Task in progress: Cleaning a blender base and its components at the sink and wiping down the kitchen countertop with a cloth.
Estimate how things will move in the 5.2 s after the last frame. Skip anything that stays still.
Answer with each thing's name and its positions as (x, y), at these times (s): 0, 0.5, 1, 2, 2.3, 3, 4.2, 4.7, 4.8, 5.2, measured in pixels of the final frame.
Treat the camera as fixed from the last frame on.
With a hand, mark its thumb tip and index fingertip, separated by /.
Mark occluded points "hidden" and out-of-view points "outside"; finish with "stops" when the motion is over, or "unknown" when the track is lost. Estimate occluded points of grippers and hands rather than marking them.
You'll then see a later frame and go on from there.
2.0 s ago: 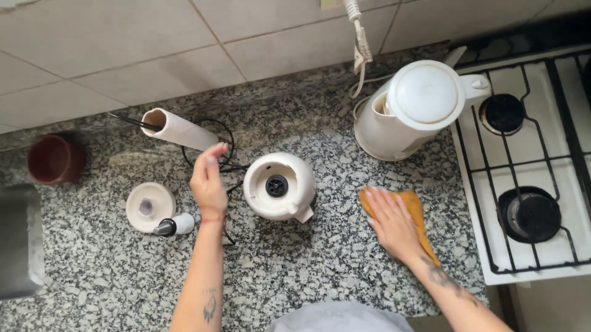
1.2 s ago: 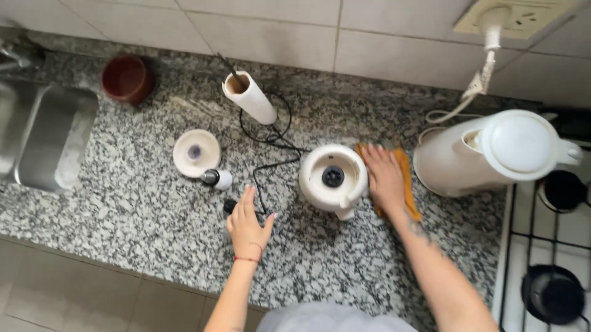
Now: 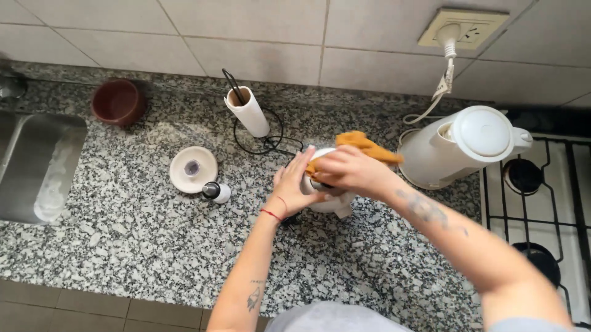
orange cleaning cloth: (358, 149) (403, 216) (384, 243) (336, 225) (336, 225) (302, 134) (258, 238) (265, 204) (269, 299) (363, 232)
white blender base: (328, 184) (328, 184) (328, 184) (339, 167) (367, 144) (370, 137) stops
black power cord with plug: (292, 150) (292, 150) (303, 144) (349, 96) stops
paper towel roll on wire holder: (248, 113) (248, 113) (248, 113) (248, 113) (248, 113) (249, 114) hidden hidden hidden outside
left hand: (333, 196)/(315, 149) (318, 213)/(294, 166) (292, 141)/(293, 125) (346, 129)/(341, 126) (384, 107)/(370, 109) (243, 89)/(230, 76) unknown
right hand: (330, 173)/(317, 174) (389, 177)/(387, 180) (379, 240)/(378, 219) (331, 192)/(373, 169) (349, 169)/(391, 154) (301, 142)/(302, 125) (250, 251)/(247, 253) (250, 208)/(253, 204) (270, 301)/(253, 298) (353, 218)/(349, 235)

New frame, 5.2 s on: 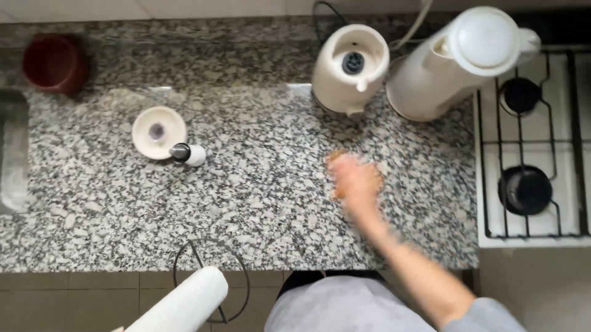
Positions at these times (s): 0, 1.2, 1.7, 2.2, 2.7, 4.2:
orange cleaning cloth: (351, 175) (248, 69) (225, 245) (239, 192) (423, 173) (260, 119)
paper towel roll on wire holder: (185, 302) (194, 316) outside outside (193, 300) (294, 48)
left hand: (19, 257)/(44, 242) outside outside outside outside (200, 165)/(181, 142)
right hand: (340, 163)/(338, 181) (231, 75)/(239, 60) (212, 262)/(196, 260) (211, 205)/(210, 198) (413, 173)/(423, 161) (226, 119)/(215, 93)

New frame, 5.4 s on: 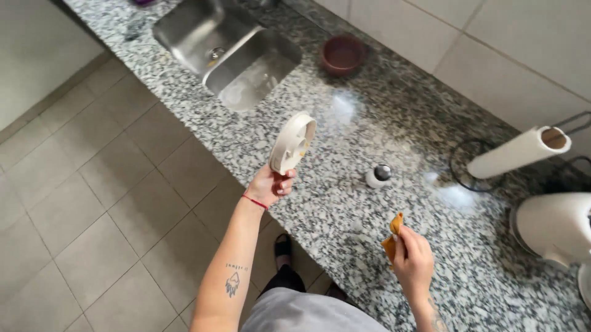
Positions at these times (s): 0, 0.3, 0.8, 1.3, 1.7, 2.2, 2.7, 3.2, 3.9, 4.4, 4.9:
orange cleaning cloth: (394, 237) (386, 222) (386, 222) (386, 222) (386, 222) (386, 222) hidden hidden hidden hidden hidden
round white blender lid: (293, 144) (228, 142) (184, 104) (148, 37) (140, 4) outside outside (191, 5) (196, 7) outside outside
small clear purple lid cap: (255, 139) (218, 137) (183, 104) (145, 29) (142, 0) outside outside outside (197, 5) stops
yellow sponge: (212, 64) (212, 64) (212, 64) (212, 64) (216, 56) (241, 43) (250, 90) (195, 6) (209, 14) (206, 26) (215, 29)
left hand: (282, 159)/(297, 154) (211, 153)/(213, 162) (162, 106)/(165, 111) (130, 15)/(154, 37) outside/(146, 10) outside/(167, 0) outside outside/(204, 8) outside/(206, 2) outside outside
right hand: (399, 238)/(398, 229) (279, 199)/(280, 188) (190, 122)/(205, 124) (170, 57)/(165, 44) (202, 58)/(210, 54) (231, 42)/(242, 34) (248, 79)/(254, 88) (191, 1)/outside (203, 12)/(203, 11) (206, 19)/(209, 22) (211, 27)/(210, 25)

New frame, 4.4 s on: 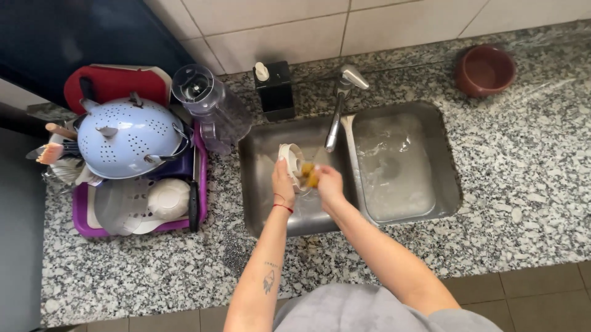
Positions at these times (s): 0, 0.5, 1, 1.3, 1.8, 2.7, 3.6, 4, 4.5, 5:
round white blender lid: (292, 167) (289, 170) (299, 174) (317, 175) (318, 176) (320, 172) (315, 164) (322, 169) (311, 165) (326, 170)
small clear purple lid cap: (303, 168) (303, 169) (303, 170) (310, 172) (323, 174) hidden hidden hidden hidden hidden
yellow sponge: (310, 174) (342, 168) (377, 185) (318, 157) (327, 159) hidden (323, 172) stops
left hand: (283, 154)/(286, 150) (275, 152)/(281, 155) (287, 159)/(295, 164) (297, 157)/(322, 160) (299, 156)/(321, 156) (309, 157)/(321, 162) (295, 149)/(303, 159) (303, 156)/(310, 166) (283, 159)/(286, 162) (322, 145)/(322, 146)
right hand: (316, 169)/(314, 168) (346, 171)/(342, 170) (379, 179)/(378, 182) (319, 156)/(321, 158) (327, 162)/(329, 159) (324, 174)/(322, 170) (346, 86)/(342, 67) (342, 92)/(342, 58) (316, 144)/(317, 147) (330, 158)/(330, 149)

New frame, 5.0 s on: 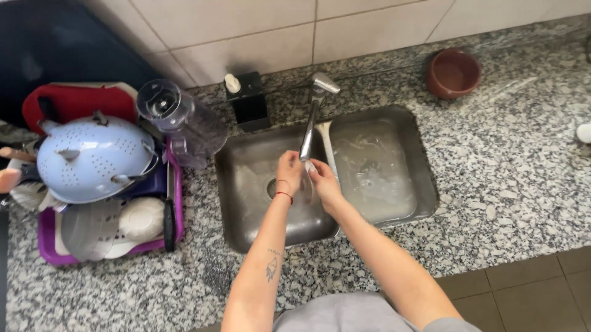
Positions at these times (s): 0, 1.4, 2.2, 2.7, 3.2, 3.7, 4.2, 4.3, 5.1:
round white blender lid: (307, 180) (297, 187) (292, 187) (295, 173) (303, 171) (302, 173) (298, 180) (300, 181) (310, 181)
small clear purple lid cap: hidden (300, 169) (291, 192) (286, 208) hidden hidden hidden (286, 210) hidden
left hand: (301, 155)/(301, 156) (292, 158)/(299, 162) (267, 192)/(261, 203) (293, 191)/(290, 182) (305, 175)/(308, 172) (318, 196)/(313, 191) (293, 192)/(277, 188) (296, 193)/(284, 180) (325, 202)/(315, 179)
right hand: (309, 168)/(309, 159) (300, 167)/(301, 167) (296, 172)/(298, 168) (301, 175)/(304, 160) (308, 159)/(310, 157) (310, 157)/(314, 167) (314, 168)/(311, 155) (317, 164)/(309, 158) (309, 154)/(303, 151)

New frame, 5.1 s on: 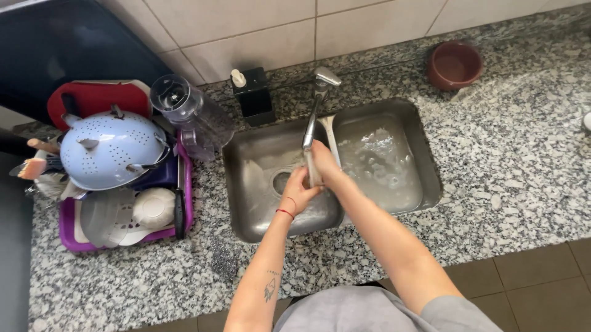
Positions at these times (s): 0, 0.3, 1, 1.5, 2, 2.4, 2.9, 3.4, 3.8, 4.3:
round white blender lid: (311, 169) (309, 168) (306, 165) (295, 164) (302, 173) (302, 156) (300, 172) (272, 211) (249, 198) (187, 169)
small clear purple lid cap: hidden hidden hidden hidden hidden (266, 221) (262, 219) (192, 223) (152, 229) (144, 231)
left hand: (325, 189)/(315, 167) (319, 188)/(312, 167) (313, 190)/(301, 162) (309, 185)/(290, 159) (301, 197)/(313, 180) (261, 204)/(262, 204) (266, 214)/(258, 209) (203, 230)/(195, 216) (165, 236)/(154, 218) (155, 236)/(148, 221)
right hand: (309, 143)/(304, 141) (306, 138)/(300, 141) (298, 141)/(288, 149) (304, 154)/(291, 162) (307, 170)/(315, 164) (310, 160)/(315, 147) (302, 171)/(310, 153) (282, 223)/(287, 221) (259, 215)/(262, 201) (202, 191)/(191, 190)

